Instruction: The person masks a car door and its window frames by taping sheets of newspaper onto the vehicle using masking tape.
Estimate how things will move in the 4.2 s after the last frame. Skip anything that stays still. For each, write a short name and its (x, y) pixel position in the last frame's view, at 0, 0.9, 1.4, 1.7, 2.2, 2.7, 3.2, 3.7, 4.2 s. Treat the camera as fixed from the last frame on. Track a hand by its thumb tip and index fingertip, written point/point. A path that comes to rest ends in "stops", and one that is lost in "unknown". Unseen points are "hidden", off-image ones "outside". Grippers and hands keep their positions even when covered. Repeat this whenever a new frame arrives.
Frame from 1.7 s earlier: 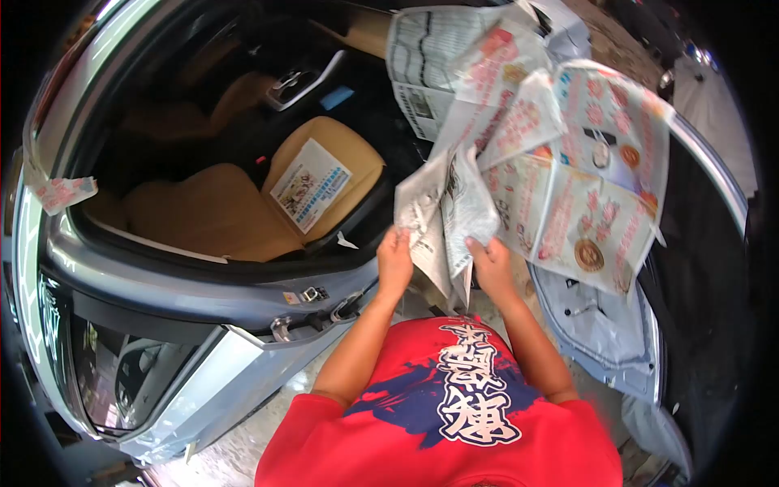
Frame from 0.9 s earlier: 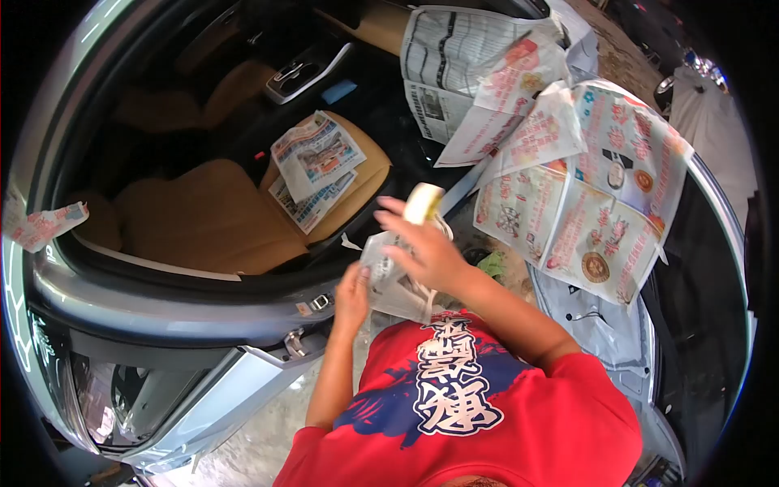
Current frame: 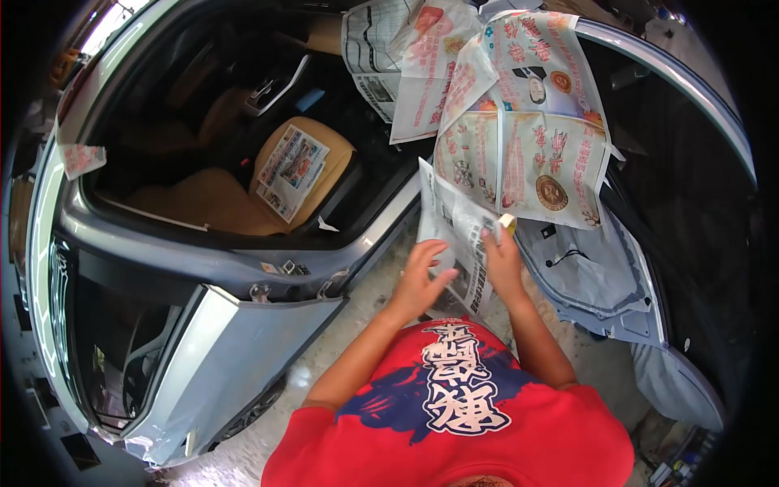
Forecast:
black-and-white newspaper sheet: (458, 237) (353, 304) (368, 356) (330, 393) (313, 367) (335, 374) (362, 377) (418, 366) (410, 274)
roll of masking tape: (508, 223) (542, 303) (556, 345) (381, 358) (364, 386) (380, 386) (420, 369) (498, 344) (562, 315)
left hand: (445, 267)/(437, 244) (274, 325)/(277, 314) (263, 337)/(269, 332) (324, 374)/(320, 369) (337, 385)/(334, 371) (342, 389)/(346, 378) (348, 380)/(354, 376) (277, 296)/(282, 294) (304, 232)/(303, 227)
right hand: (480, 235)/(479, 221) (468, 295)/(467, 286) (519, 319)/(534, 307) (351, 374)/(359, 361) (339, 393)/(333, 382) (351, 398)/(349, 386) (395, 375)/(397, 365) (621, 384)/(624, 372) (536, 309)/(537, 299)

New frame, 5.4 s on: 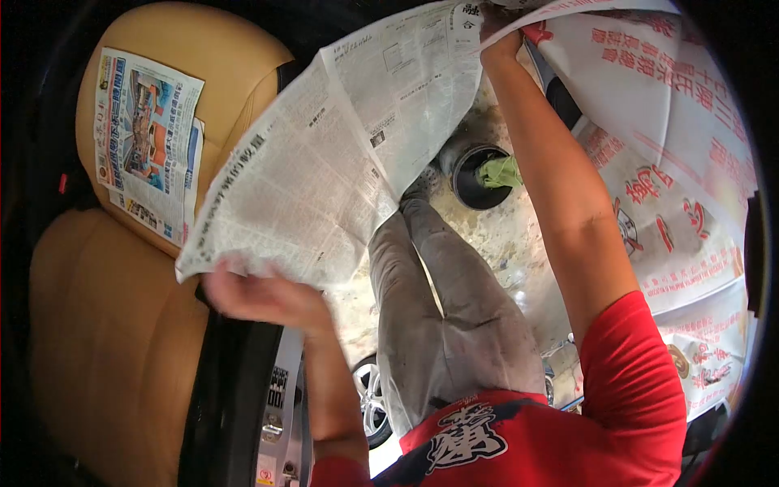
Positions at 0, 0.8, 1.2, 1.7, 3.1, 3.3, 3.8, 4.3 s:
black-and-white newspaper sheet: (341, 152) (385, 77) (382, 67) (391, 69) stops
roll of masking tape: hidden (470, 111) (475, 82) (445, 109) (434, 129) (443, 124) (437, 125) (442, 136)
left hand: (277, 247)/(240, 245) (395, 129)/(380, 97) (396, 105)/(378, 78) (386, 94)/(367, 75) (414, 133)/(413, 114) (418, 140)/(417, 124) (424, 140)/(423, 130) (422, 140)/(421, 135)
right hand: (474, 12)/(481, 8) (425, 96)/(455, 82) (442, 74)/(460, 59) (401, 114)/(420, 92) (436, 145)/(443, 115) (438, 143)/(439, 118) (433, 147)/(427, 130) (432, 154)/(428, 137)

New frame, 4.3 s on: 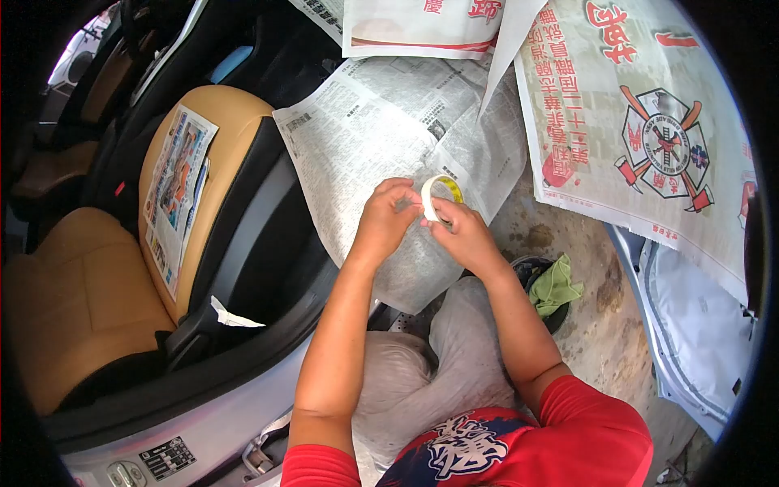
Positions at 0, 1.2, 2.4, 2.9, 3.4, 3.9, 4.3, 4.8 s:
roll of masking tape: (442, 198) (433, 208) (406, 245) (387, 257) (404, 245) (445, 216) (457, 194) (462, 198)
left hand: (420, 208)/(418, 203) (419, 203)/(413, 203) (403, 205)/(399, 181) (399, 208)/(399, 185) (398, 211)/(403, 191) (416, 196)/(415, 181) (439, 204)/(437, 196) (443, 204)/(440, 200)
right hand: (434, 224)/(427, 204) (438, 224)/(438, 199) (390, 284)/(394, 280) (377, 289)/(375, 285) (380, 286)/(387, 273) (447, 236)/(440, 198) (453, 220)/(450, 207) (454, 220)/(448, 209)

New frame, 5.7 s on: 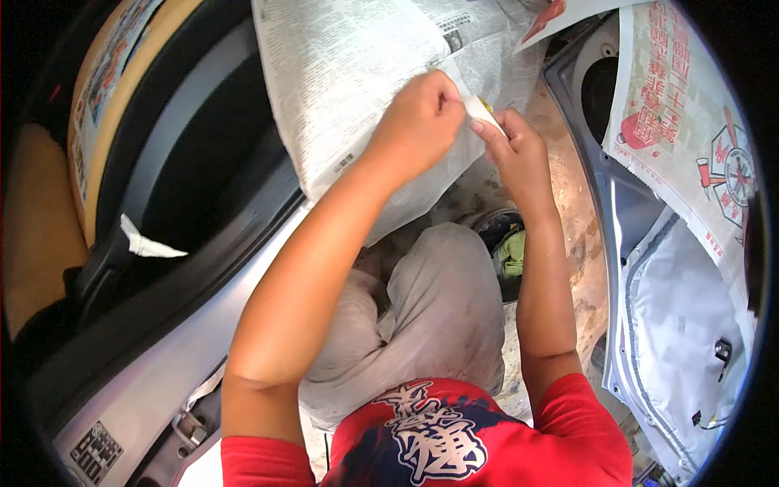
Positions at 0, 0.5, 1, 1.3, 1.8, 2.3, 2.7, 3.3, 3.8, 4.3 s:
roll of masking tape: (484, 117) (554, 233) (582, 311) (581, 309) (576, 301) (568, 288) (534, 282) (538, 413) hidden hidden
left hand: (469, 108)/(455, 103) (519, 88)/(516, 84) (555, 17)/(561, 8) (553, 21)/(558, 12) (551, 23)/(555, 12) (549, 22)/(552, 11) (548, 35)/(551, 23) (505, 419)/(498, 406) unknown
right hand: (479, 132)/(476, 123) (531, 180)/(534, 165) (568, 324)/(578, 312) (568, 322)/(578, 309) (563, 315)/(574, 300) (556, 306)/(566, 290) (519, 307)/(526, 287) (519, 478)/(505, 422) unknown

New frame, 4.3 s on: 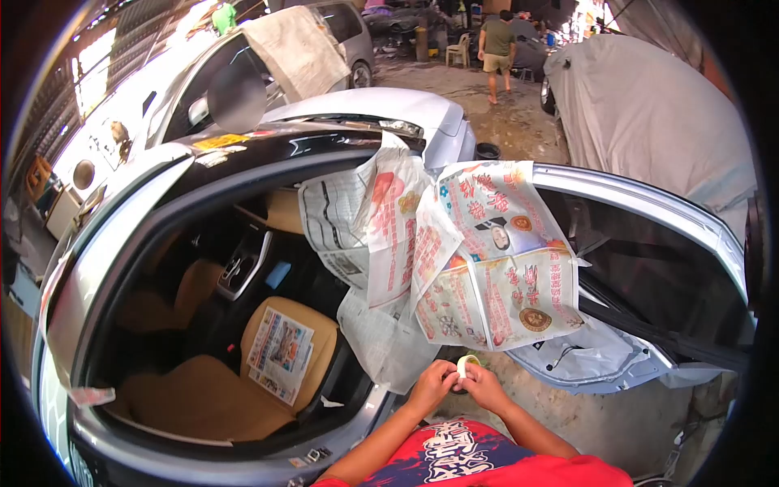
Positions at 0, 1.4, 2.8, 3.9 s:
roll of masking tape: (469, 366) (389, 325) (463, 351) (382, 85)
short strip of masking tape: hidden (377, 331) (338, 334) (336, 333)
left hand: (456, 375)/(453, 370) (373, 326)/(372, 327) (333, 332)/(326, 330) (358, 389)/(358, 391)
right hand: (459, 381)/(454, 372) (396, 334)/(394, 331) (460, 356)/(461, 354) (381, 75)/(386, 77)

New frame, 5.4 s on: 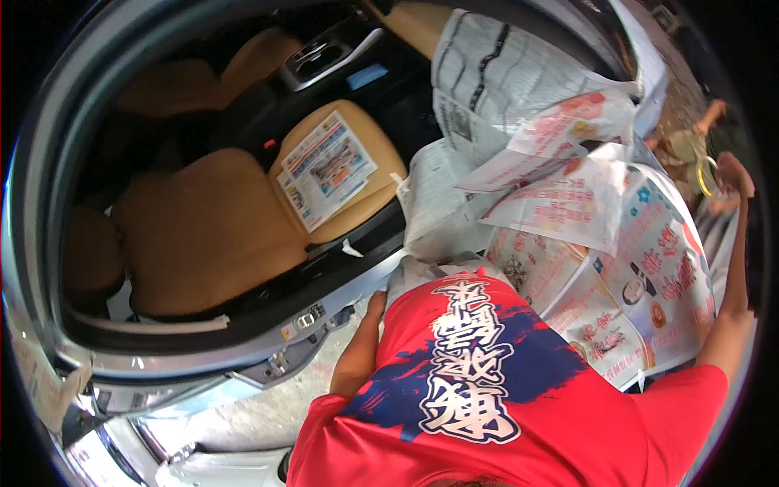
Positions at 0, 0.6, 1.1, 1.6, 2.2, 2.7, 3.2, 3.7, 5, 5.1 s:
folded colour newspaper: (329, 164) (329, 164) (329, 164) (329, 164) (329, 164) (326, 162) (328, 157) (334, 151) (464, 382) (461, 395)
roll of masking tape: (710, 178) (709, 172) (706, 161) hidden hidden hidden hidden hidden hidden hidden
left hand: (388, 290)/(389, 293) (398, 280)/(397, 285) (396, 283)/(395, 288) (389, 286)/(385, 291) (338, 224)/(339, 227) (329, 205)/(321, 209) (329, 200)/(322, 207) (324, 192)/(326, 195) outside outside
right hand: (723, 171)/(720, 172) (714, 170)/(711, 167) (708, 181)/(704, 176) (705, 191)/(701, 183) (500, 229)/(499, 216) (450, 374)/(450, 373) (441, 369)/(441, 369) (438, 366)/(440, 364) (468, 410)/(468, 403) (460, 419)/(461, 413)

